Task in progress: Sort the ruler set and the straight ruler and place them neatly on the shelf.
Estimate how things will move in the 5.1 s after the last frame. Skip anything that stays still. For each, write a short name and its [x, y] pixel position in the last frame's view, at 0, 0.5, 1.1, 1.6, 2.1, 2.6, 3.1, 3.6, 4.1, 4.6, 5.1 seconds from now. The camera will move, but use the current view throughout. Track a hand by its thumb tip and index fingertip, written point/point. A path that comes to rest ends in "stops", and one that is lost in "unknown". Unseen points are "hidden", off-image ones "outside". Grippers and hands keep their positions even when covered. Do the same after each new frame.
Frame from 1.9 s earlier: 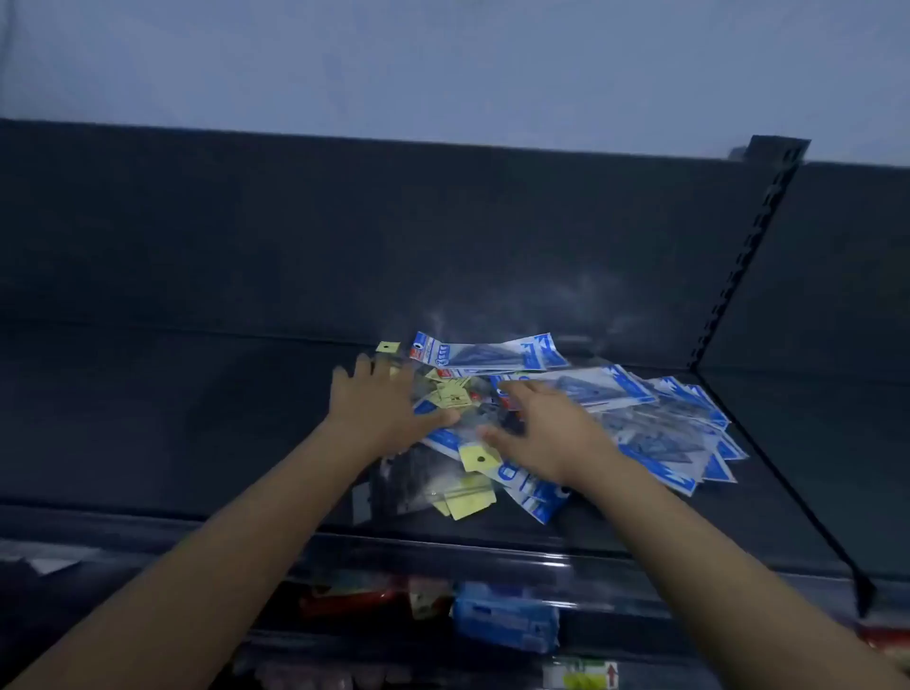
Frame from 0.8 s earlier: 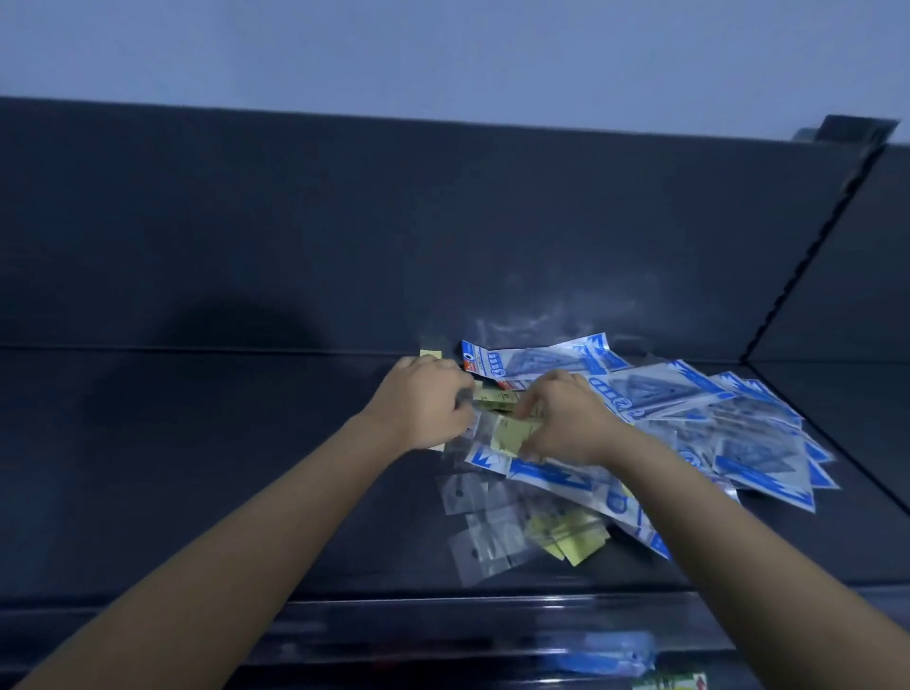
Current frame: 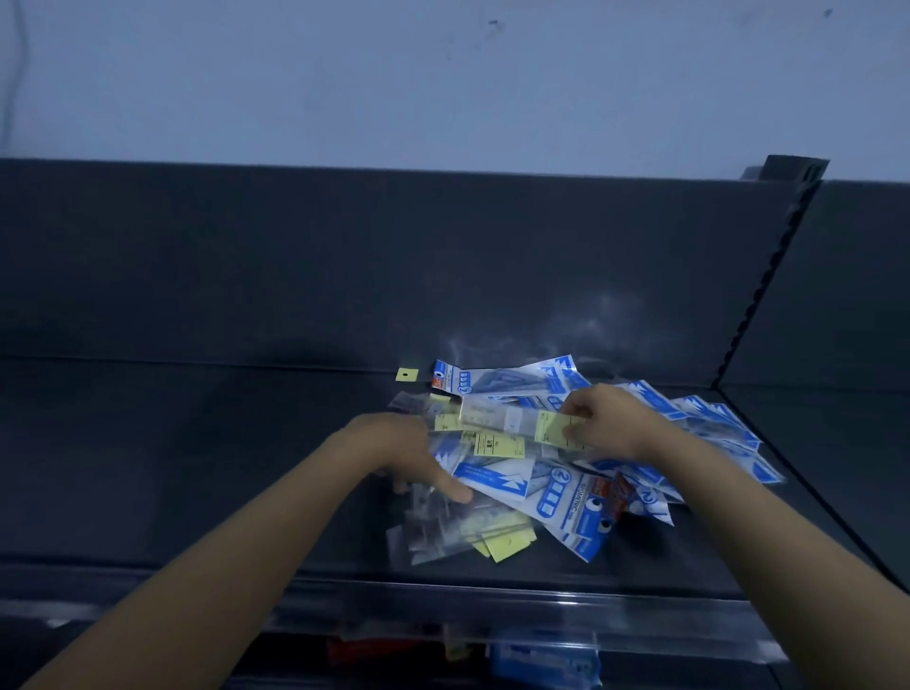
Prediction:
straight ruler in yellow-label sleeve: [556, 428] [528, 423] [501, 393] [652, 428] outside outside outside outside outside outside outside
clear straight ruler in plain sleeve: hidden [436, 452] [376, 337] [583, 408] outside outside outside outside [805, 400] [814, 399] [823, 397]
left hand: [474, 499]/[432, 471] [411, 431]/[409, 423] [314, 296]/[315, 281] [537, 379]/[535, 368] [884, 484]/[893, 483] outside outside [897, 406]/[893, 404] [775, 392]/[776, 386] outside outside
right hand: [566, 428]/[557, 424] [539, 435]/[534, 417] [528, 399]/[504, 394] [657, 433]/[660, 438] outside outside outside outside outside outside outside

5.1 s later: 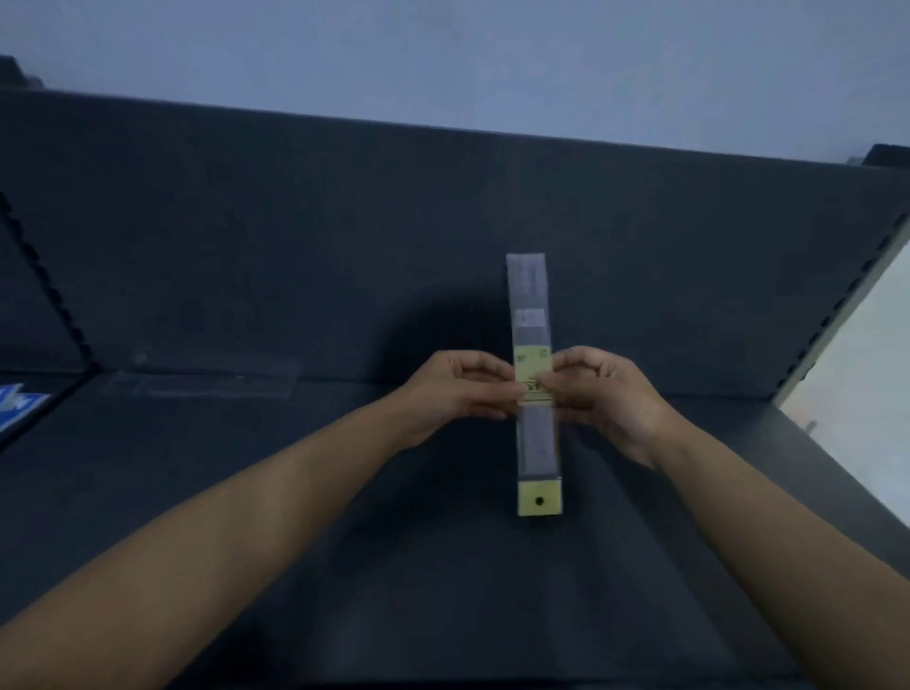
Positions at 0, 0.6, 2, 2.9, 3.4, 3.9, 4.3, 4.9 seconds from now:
straight ruler in yellow-label sleeve: [533, 381] [481, 415] [468, 395] stops
straight ruler in yellow-label sleeve: hidden hidden hidden outside outside outside outside [370, 409]
blue and white ruler set pack: hidden hidden hidden outside outside outside outside [423, 533]
left hand: [522, 399]/[520, 384] [476, 402]/[478, 397] outside outside outside outside outside [375, 405]/[386, 389]
right hand: [538, 382]/[542, 372] [560, 415]/[554, 410] outside outside outside outside [16, 515]/outside [444, 493]/[434, 475]

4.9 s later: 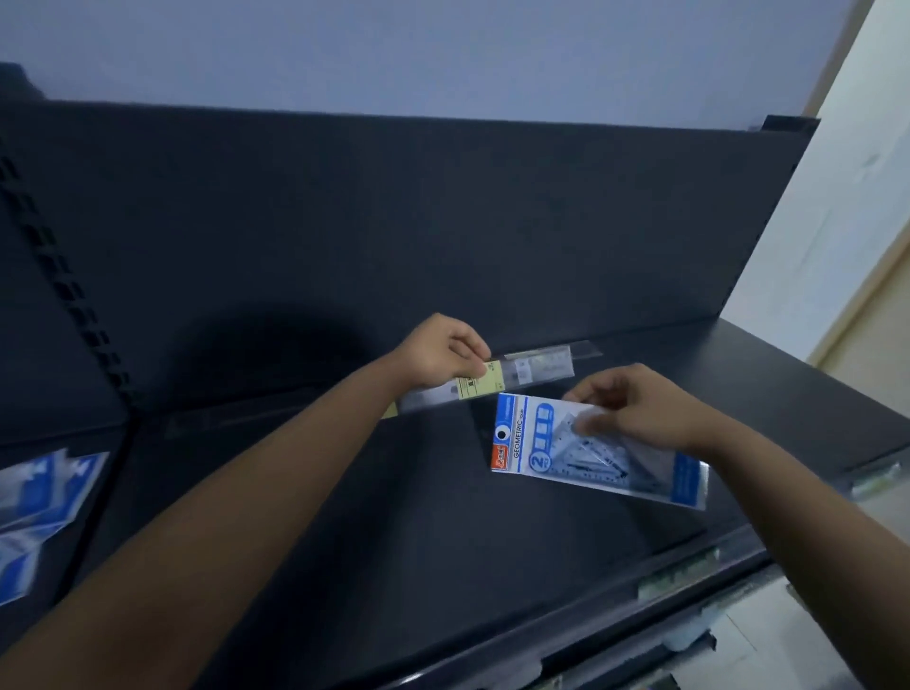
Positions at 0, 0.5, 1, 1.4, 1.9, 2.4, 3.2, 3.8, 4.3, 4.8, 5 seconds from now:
straight ruler in yellow-label sleeve: [479, 380] [530, 360] stops
blue and white ruler set pack: [599, 452] [634, 404] [704, 361] [699, 347] [687, 344] [691, 337] stops
left hand: [477, 377]/[478, 362] [525, 355]/[524, 352] [670, 355]/[659, 355] [672, 338]/[662, 333] [700, 353]/[666, 338] [555, 441]/[449, 426] outside outside outside outside outside
right hand: [577, 428]/[563, 416] [617, 392]/[604, 385] [693, 351]/[680, 342] [721, 329]/[708, 320] [711, 332]/[693, 334] [579, 416]/[546, 370] outside outside outside outside outside

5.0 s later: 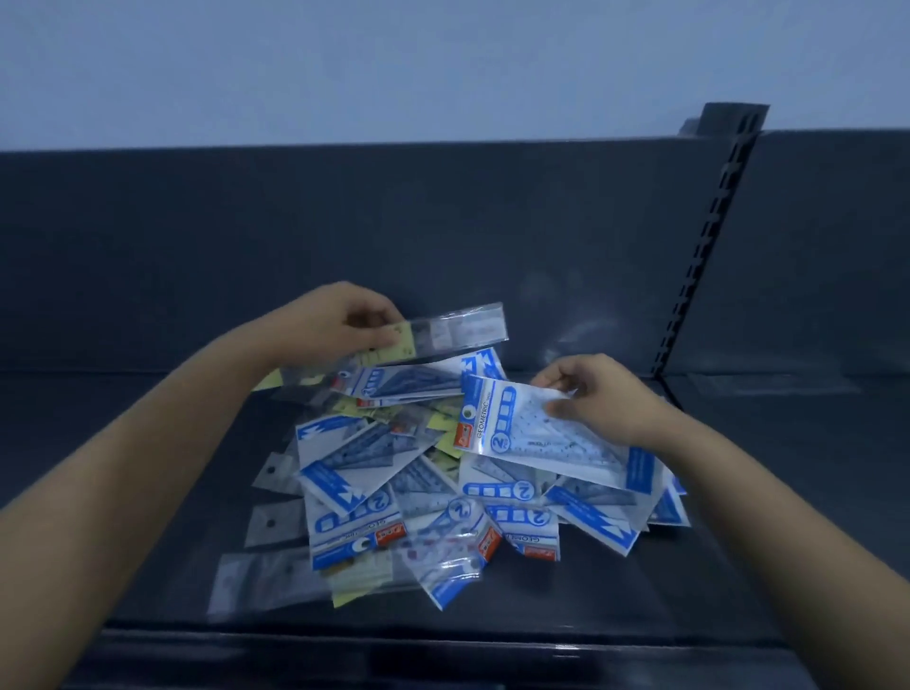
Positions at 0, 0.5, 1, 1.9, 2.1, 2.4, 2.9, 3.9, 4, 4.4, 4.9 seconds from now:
straight ruler in yellow-label sleeve: [384, 346] [721, 369] outside outside stops
blue and white ruler set pack: [559, 434] [909, 508] outside outside outside outside outside hidden hidden hidden hidden
left hand: [399, 338]/[401, 343] [716, 361]/[732, 362] outside outside outside outside outside outside/[782, 584] [836, 590]/[684, 564] [477, 452]/[414, 433] [352, 412]/[352, 394]
right hand: [546, 407]/[534, 396] [866, 467]/[851, 454] outside outside outside outside outside outside/[851, 481] [846, 565]/[755, 468] [520, 437]/[496, 414] [428, 424]/[455, 417]

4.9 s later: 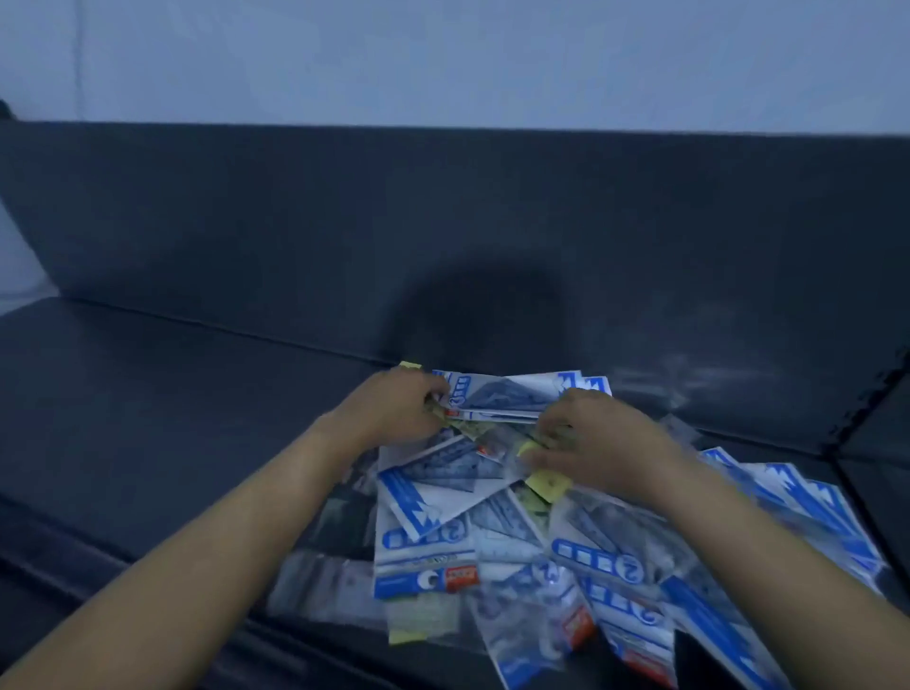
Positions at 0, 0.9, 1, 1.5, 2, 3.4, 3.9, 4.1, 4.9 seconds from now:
straight ruler in yellow-label sleeve: hidden [419, 437] [406, 442] [387, 385] [377, 373] outside outside outside outside
blue and white ruler set pack: hidden hidden hidden [495, 427] [489, 438] hidden outside outside outside
left hand: [441, 418]/[443, 398] [381, 454]/[425, 409] [369, 455]/[411, 429] [387, 385]/[395, 391] [377, 374]/[384, 381] outside outside outside outside
right hand: [522, 454]/[555, 452] [580, 441]/[562, 439] [570, 420]/[554, 413] [542, 426]/[549, 421] [515, 457]/[526, 416] unknown

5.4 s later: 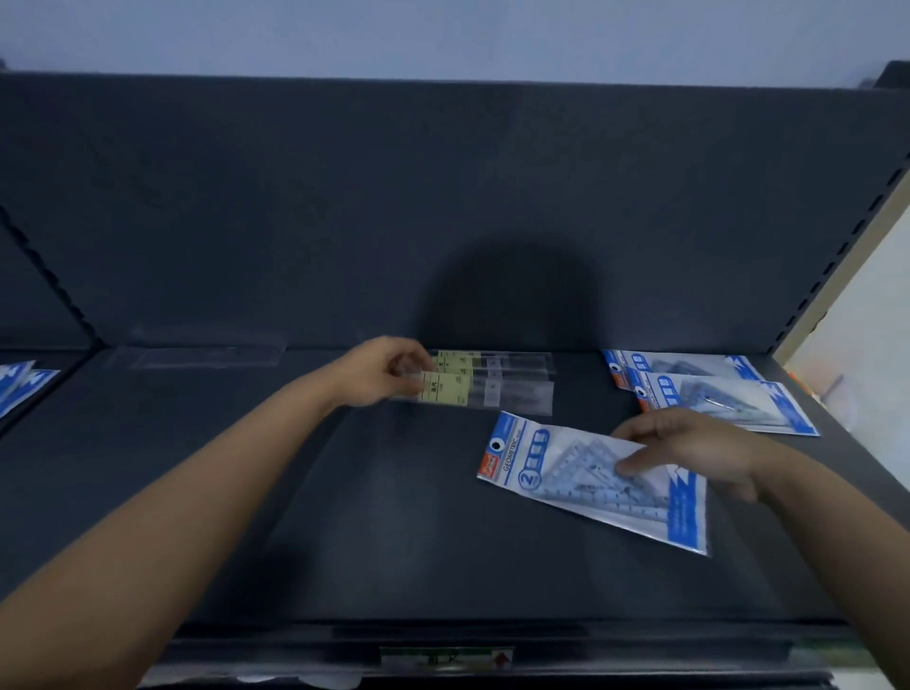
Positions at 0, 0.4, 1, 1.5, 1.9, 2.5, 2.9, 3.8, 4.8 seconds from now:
blue and white ruler set pack: [593, 481] [543, 457] [731, 431] [733, 421] [722, 411] [727, 403] hidden hidden hidden
left hand: [422, 386]/[427, 374] [441, 368]/[445, 357] [706, 411]/[687, 399] [689, 388]/[650, 383] [671, 385]/[634, 366] [614, 378]/[549, 351] [201, 437]/[117, 414] outside outside
right hand: [620, 471]/[605, 464] [571, 455]/[558, 435] [745, 419]/[748, 404] [738, 408]/[722, 381] [731, 399]/[711, 366] [644, 388]/[627, 343] [226, 437]/[254, 348] outside outside

